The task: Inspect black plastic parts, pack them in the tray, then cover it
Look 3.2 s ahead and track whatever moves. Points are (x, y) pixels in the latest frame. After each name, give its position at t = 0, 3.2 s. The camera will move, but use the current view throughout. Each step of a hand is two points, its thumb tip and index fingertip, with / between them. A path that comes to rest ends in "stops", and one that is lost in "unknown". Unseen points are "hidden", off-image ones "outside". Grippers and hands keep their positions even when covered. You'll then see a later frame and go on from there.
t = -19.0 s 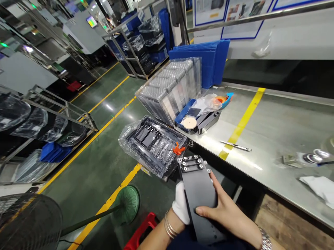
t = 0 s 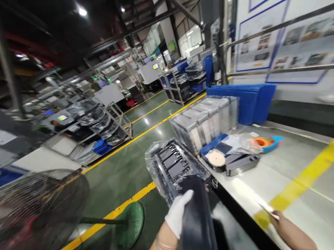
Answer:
black plastic housing: (197, 214) (191, 200)
left hand: (191, 192)/(198, 199) (176, 168)/(184, 175)

